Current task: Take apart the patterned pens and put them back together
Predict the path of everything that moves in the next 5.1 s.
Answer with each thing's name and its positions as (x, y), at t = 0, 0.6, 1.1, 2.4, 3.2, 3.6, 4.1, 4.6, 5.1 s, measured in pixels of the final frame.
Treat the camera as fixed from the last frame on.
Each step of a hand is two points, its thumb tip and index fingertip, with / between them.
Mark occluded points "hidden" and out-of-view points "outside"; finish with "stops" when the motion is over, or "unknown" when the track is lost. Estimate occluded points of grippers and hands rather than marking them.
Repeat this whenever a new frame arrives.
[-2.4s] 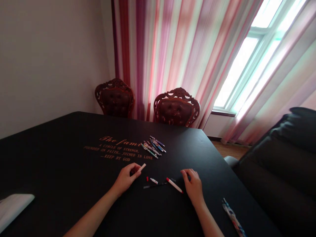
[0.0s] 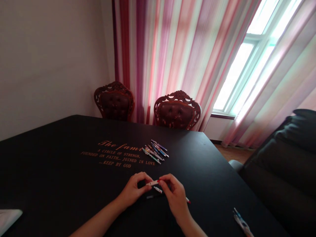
white pen with red trim: (153, 183) (150, 179) (149, 174) (151, 182) (153, 184) (149, 175) (150, 177) stops
small white pen plunger: (158, 190) (158, 190) (155, 188) (162, 183) (162, 184) hidden hidden hidden hidden
black ink refill: (155, 196) (155, 196) (155, 196) (155, 196) (155, 196) (155, 196) (155, 196) (171, 176) (167, 180)
left hand: (153, 187)/(153, 185) (151, 184)/(150, 182) (148, 178)/(149, 176) (151, 185)/(153, 183) (153, 188)/(154, 186) (149, 178)/(149, 176) (150, 179)/(150, 178) stops
right hand: (161, 181)/(160, 182) (164, 181)/(162, 179) (160, 190)/(157, 190) (166, 185)/(165, 185) (164, 187)/(162, 186) (180, 181)/(180, 181) (170, 192)/(168, 192) (181, 183)/(179, 183) (179, 186)/(175, 184)

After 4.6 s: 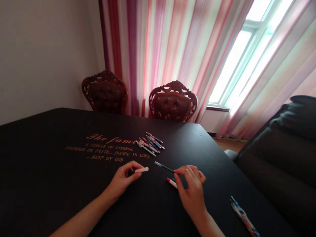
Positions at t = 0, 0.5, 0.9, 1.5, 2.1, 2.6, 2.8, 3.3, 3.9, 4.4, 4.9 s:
white pen with red trim: (142, 170) (143, 172) (144, 175) (144, 176) (142, 173) stops
black ink refill: (166, 168) (161, 173) (158, 176) (157, 177) (158, 173) (158, 173) (158, 173) (158, 173) (160, 175) (159, 174) (158, 173)
small metal pen spring: (174, 180) (174, 180) (174, 180) (174, 180) (174, 180) (174, 180) (178, 169) (174, 173) (170, 176) (169, 173) (167, 172)
white lower pen barrel with red ends: (173, 183) (173, 183) (173, 183) (173, 183) (173, 183) (173, 183) (173, 183) (173, 183) (173, 183) (173, 183) (181, 175)
left hand: (143, 172)/(143, 171) (143, 174)/(144, 172) (144, 178)/(145, 175) (145, 180)/(145, 177) (143, 175)/(143, 175) (144, 175)/(144, 175) (143, 175)/(144, 174) (144, 175)/(144, 174) (145, 177)/(146, 176) (144, 175)/(145, 175) (143, 174)/(144, 175)
right hand: (178, 175)/(176, 175) (176, 178)/(171, 176) (173, 179)/(167, 178) (169, 180)/(165, 179) (182, 176)/(181, 177) (177, 178)/(177, 181) (182, 172)/(181, 173) (178, 174)/(178, 177) (175, 177)/(175, 179) (177, 175)/(177, 177) (182, 176)/(182, 176)

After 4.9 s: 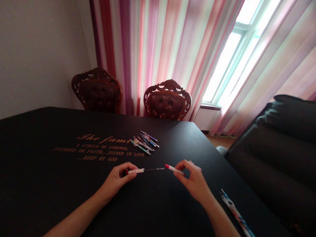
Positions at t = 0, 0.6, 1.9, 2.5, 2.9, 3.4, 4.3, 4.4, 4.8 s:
white pen with red trim: (136, 171) (136, 171) (145, 177) (147, 180) (146, 173) stops
white lower pen barrel with red ends: (175, 170) (176, 170) (160, 178) hidden hidden hidden hidden hidden hidden
left hand: (138, 172)/(138, 172) (138, 172)/(138, 172) (141, 178)/(141, 177) (141, 180)/(141, 179) (139, 174)/(139, 174) stops
right hand: (176, 172)/(176, 172) (177, 171)/(178, 171) (160, 179)/(161, 179) (159, 177)/(161, 191) (163, 177)/(162, 171) (164, 176)/(163, 175) (162, 176)/(165, 183) (162, 176)/(164, 184) (161, 177)/(163, 181)

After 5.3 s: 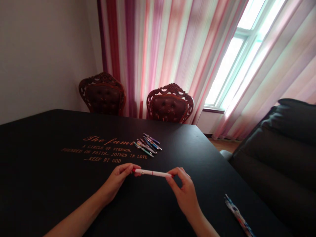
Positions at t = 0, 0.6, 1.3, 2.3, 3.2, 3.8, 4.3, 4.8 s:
white pen with red trim: (152, 172) (151, 175) (152, 171) (151, 173) (148, 173) (148, 173) (149, 174) (236, 182)
left hand: (135, 166)/(141, 169) (137, 168)/(138, 173) (139, 172)/(140, 166) (134, 164)/(141, 164) (134, 167)/(141, 168) (132, 164)/(142, 167) (137, 170)/(144, 165) (141, 171)/(146, 167)
right hand: (168, 176)/(168, 178) (166, 177)/(166, 181) (168, 175)/(168, 182) (165, 179)/(165, 178) (163, 181)/(163, 179) (162, 182)/(162, 182) (164, 181)/(163, 180) (258, 207)/(257, 205)

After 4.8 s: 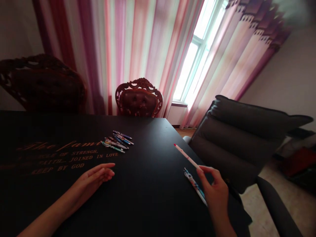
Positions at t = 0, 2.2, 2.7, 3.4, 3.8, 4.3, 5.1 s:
white pen with red trim: (188, 157) hidden (190, 173) stops
teal patterned pen: (114, 147) (114, 147) (114, 147) (106, 152) (114, 173) (120, 177) (119, 173)
left hand: (107, 169)/(114, 165) (106, 172)/(113, 169) (105, 172)/(113, 170) (106, 172)/(112, 170) (104, 170)/(111, 168) (114, 175)/(115, 179) (112, 170)/(114, 176)
right hand: (199, 170)/(199, 169) (176, 175)/(175, 173) (127, 156)/(125, 154) (121, 153)/(122, 157) (132, 172)/(136, 176) (140, 172)/(142, 178) (140, 174)/(142, 183)

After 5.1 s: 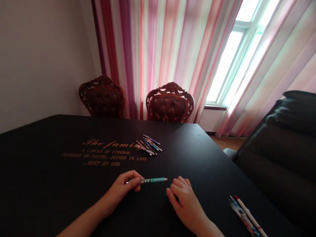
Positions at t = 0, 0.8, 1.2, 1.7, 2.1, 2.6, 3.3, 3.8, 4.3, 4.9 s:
teal patterned pen: (148, 180) (148, 188) (150, 188) (149, 189) (149, 190) (149, 189) (149, 188) (148, 188) (144, 181) (140, 182)
teal pen grip with refill: hidden hidden hidden hidden hidden hidden hidden (165, 189) (173, 179) (179, 174)
left hand: (142, 177)/(143, 183) (145, 185)/(146, 186) (145, 187)/(145, 188) (144, 183)/(143, 192) (143, 183)/(143, 190) (143, 182)/(143, 189) (143, 183)/(143, 189) (143, 183)/(143, 189) (142, 178)/(143, 183) (142, 184)/(143, 181)
right hand: (169, 188)/(172, 200) (167, 186)/(169, 197) (169, 189)/(169, 196) (169, 191)/(168, 194) (169, 189)/(171, 197) (168, 189)/(169, 193) (168, 190)/(169, 192) (169, 189)/(169, 193) (183, 177)/(182, 183) (190, 173)/(189, 179)

